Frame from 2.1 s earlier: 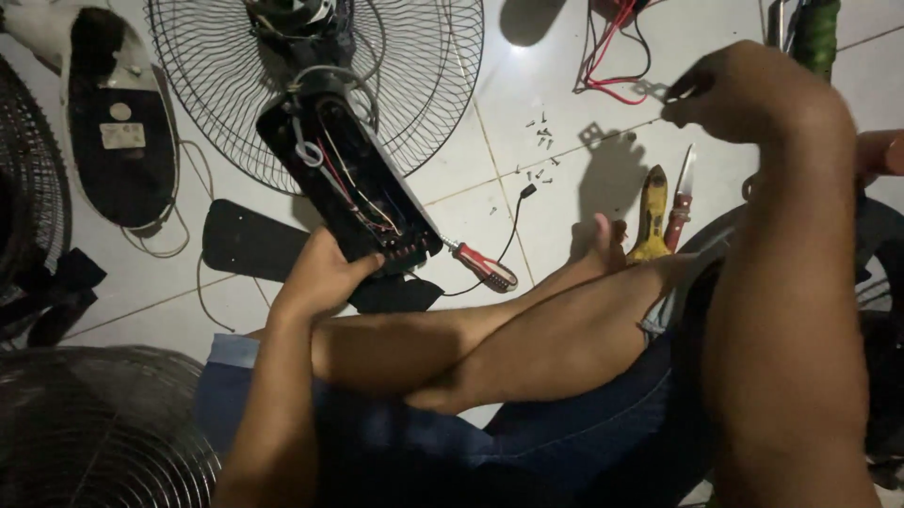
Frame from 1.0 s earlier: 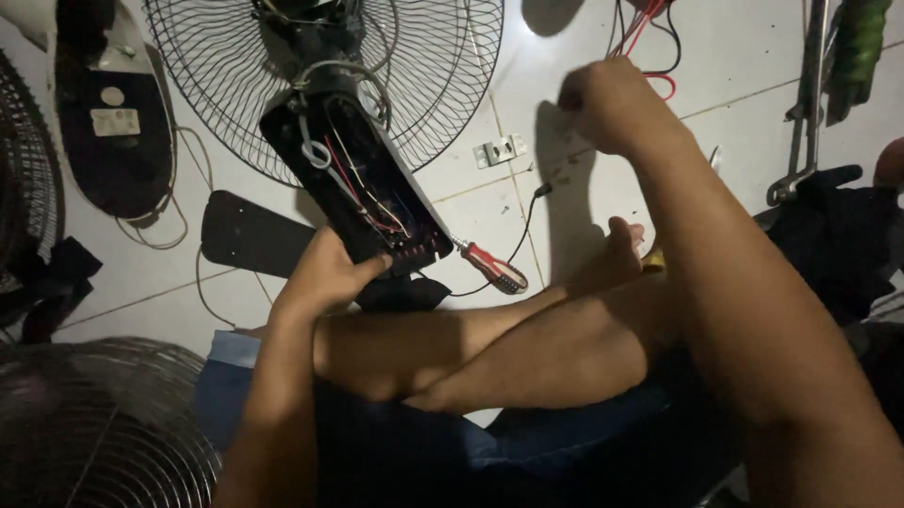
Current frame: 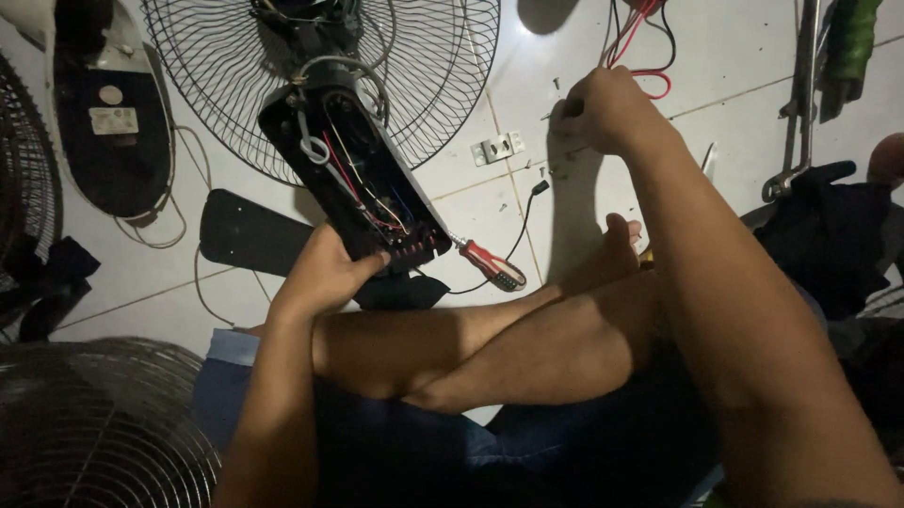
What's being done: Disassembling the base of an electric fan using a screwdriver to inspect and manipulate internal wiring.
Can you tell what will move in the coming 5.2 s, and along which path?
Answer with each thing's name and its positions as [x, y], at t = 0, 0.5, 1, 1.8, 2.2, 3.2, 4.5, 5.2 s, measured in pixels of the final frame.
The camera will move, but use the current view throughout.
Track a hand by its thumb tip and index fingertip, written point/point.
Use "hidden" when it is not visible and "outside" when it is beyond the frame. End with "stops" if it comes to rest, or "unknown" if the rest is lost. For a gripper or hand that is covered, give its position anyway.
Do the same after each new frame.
black fan with open base housing: [352, 169] [352, 166] [346, 163] [347, 165] [360, 162] [380, 133] [384, 121] [386, 118]
left hand: [379, 261]/[378, 247] [378, 260]/[377, 232] [377, 261]/[378, 229] [375, 260]/[379, 228] [380, 259]/[381, 222] [397, 242]/[386, 223] [382, 228]/[386, 214] [391, 224]/[393, 204]
right hand: [572, 132]/[571, 112] [596, 172]/[598, 158] [571, 190]/[566, 176] [591, 230]/[580, 217] [597, 224]/[584, 208] [386, 237]/[417, 222] [404, 216]/[420, 200] [396, 216]/[411, 206]

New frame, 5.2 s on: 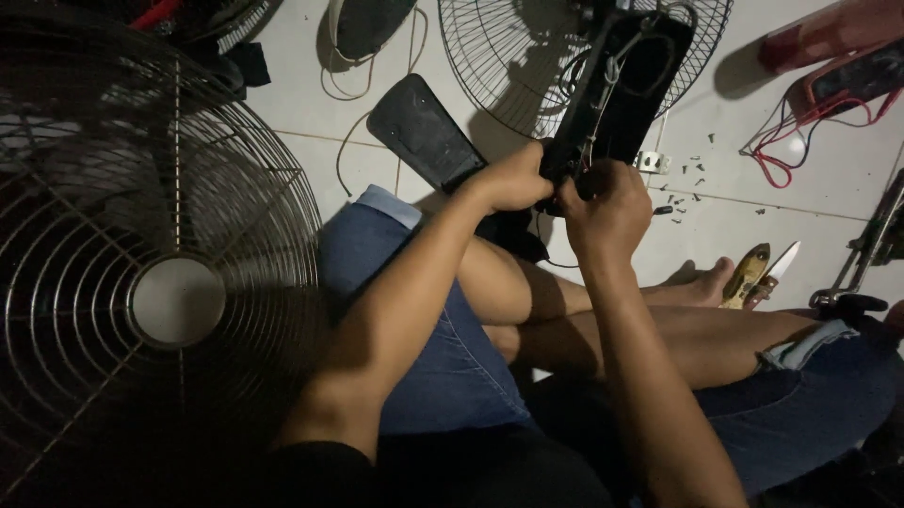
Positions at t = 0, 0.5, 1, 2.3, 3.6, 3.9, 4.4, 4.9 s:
right hand: [568, 179]/[592, 177] [567, 180]/[591, 177] [566, 186]/[601, 194] [579, 191]/[587, 192] [589, 201]/[588, 190] [577, 193]/[589, 190] [580, 190]/[589, 191] [581, 174]/[592, 175]

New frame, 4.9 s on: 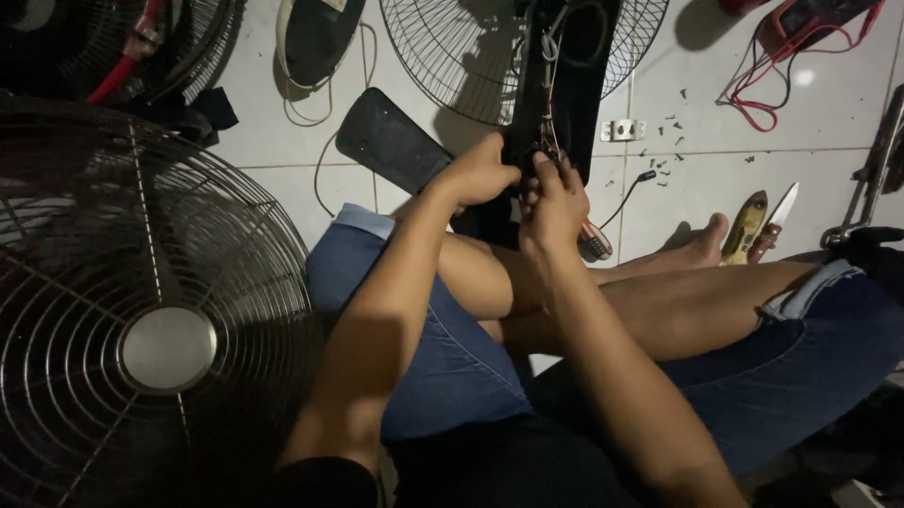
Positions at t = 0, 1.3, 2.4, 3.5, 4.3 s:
left hand: [525, 171]/[513, 157] [519, 171]/[514, 149] [523, 168]/[509, 137] stops
right hand: [543, 154]/[557, 153] [536, 166]/[554, 147] [561, 173]/[585, 153] [528, 166]/[561, 150] [532, 167]/[559, 152]

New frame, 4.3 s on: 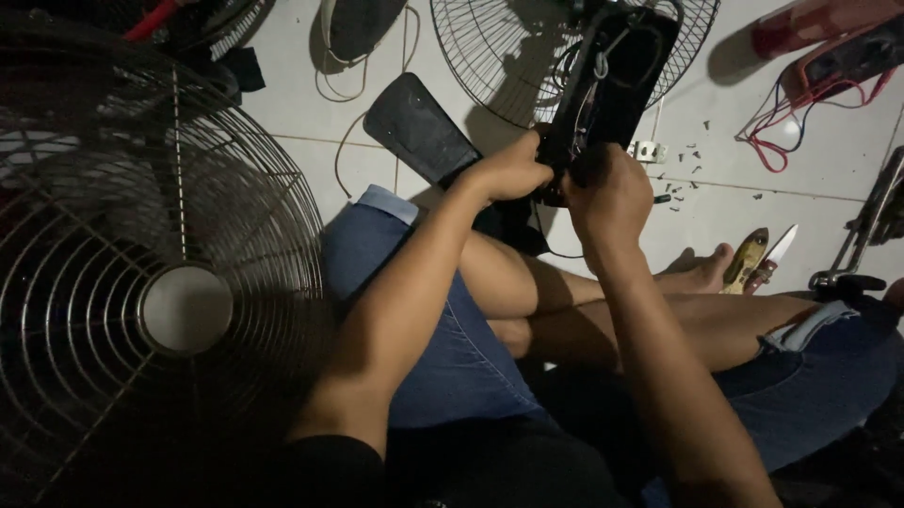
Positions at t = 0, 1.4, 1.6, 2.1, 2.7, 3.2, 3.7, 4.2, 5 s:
black fan with open base housing: [607, 92] [604, 96] [607, 94] [604, 89] [603, 87] [605, 86] [607, 85] [594, 93] [585, 86]
left hand: [556, 175]/[541, 141] [531, 186]/[537, 155] [529, 185]/[535, 153] [536, 178]/[532, 154] [540, 173]/[533, 151] [539, 172]/[536, 156] [536, 170]/[532, 127] [527, 161]/[540, 99] [552, 160]/[548, 154]
right hand: [564, 176]/[594, 164] [571, 166]/[587, 144] [574, 171]/[590, 135] [575, 173]/[587, 131] [568, 171]/[591, 133] [558, 173]/[587, 145] [566, 168]/[596, 146] [597, 180]/[629, 153] [592, 182]/[588, 158]

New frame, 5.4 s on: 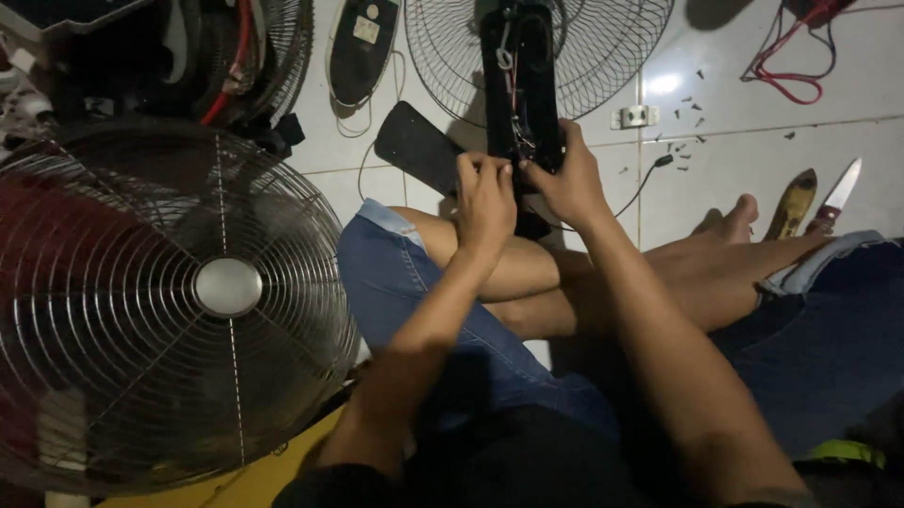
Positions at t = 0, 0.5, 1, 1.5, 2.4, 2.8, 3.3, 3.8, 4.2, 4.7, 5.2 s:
left hand: [507, 167]/[505, 172] [512, 179]/[512, 179] [504, 177]/[502, 175] [496, 160]/[492, 157] [500, 164]/[498, 163] [505, 162]/[502, 161] [506, 164]/[503, 163] [504, 171]/[506, 162] [506, 174]/[509, 167] [508, 175]/[511, 173] [507, 179]/[510, 175]
right hand: [525, 167]/[559, 124] [523, 159]/[556, 121] [531, 162]/[554, 124] [534, 162]/[554, 124] [526, 160]/[550, 133] [513, 158]/[526, 141] stops

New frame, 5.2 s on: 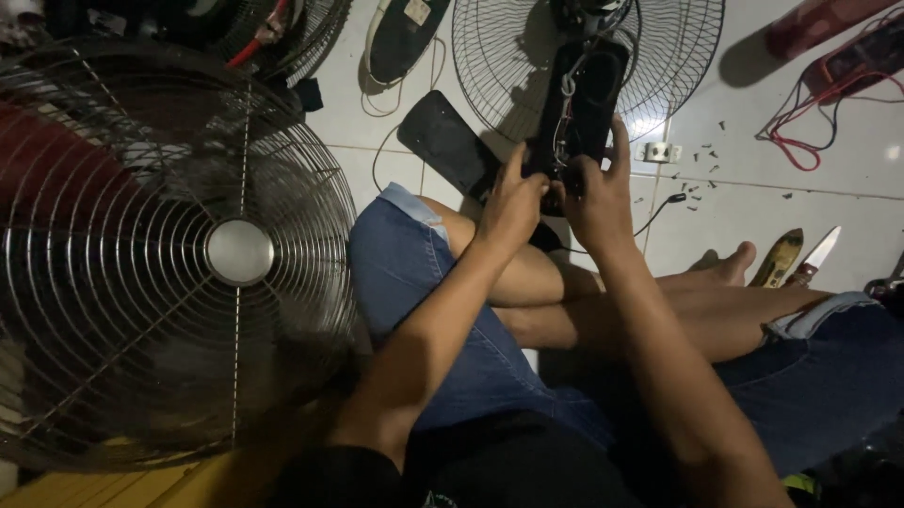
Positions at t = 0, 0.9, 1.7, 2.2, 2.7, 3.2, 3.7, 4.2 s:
black fan with open base housing: [581, 113] [599, 96] [598, 80] [597, 86] [592, 87] [603, 87] stops
left hand: [542, 191]/[545, 187] [554, 158]/[564, 166] [561, 108]/[589, 121] [558, 96]/[578, 108] [551, 91]/[584, 91] [568, 132]/[580, 123] [569, 136]/[578, 137] [567, 136]/[581, 134]
right hand: [554, 177]/[574, 161] [570, 173]/[590, 147] [600, 173]/[616, 160] [574, 184]/[579, 178] [576, 201]/[577, 184] [587, 184]/[594, 172] [613, 163]/[618, 143] [601, 176]/[613, 162]

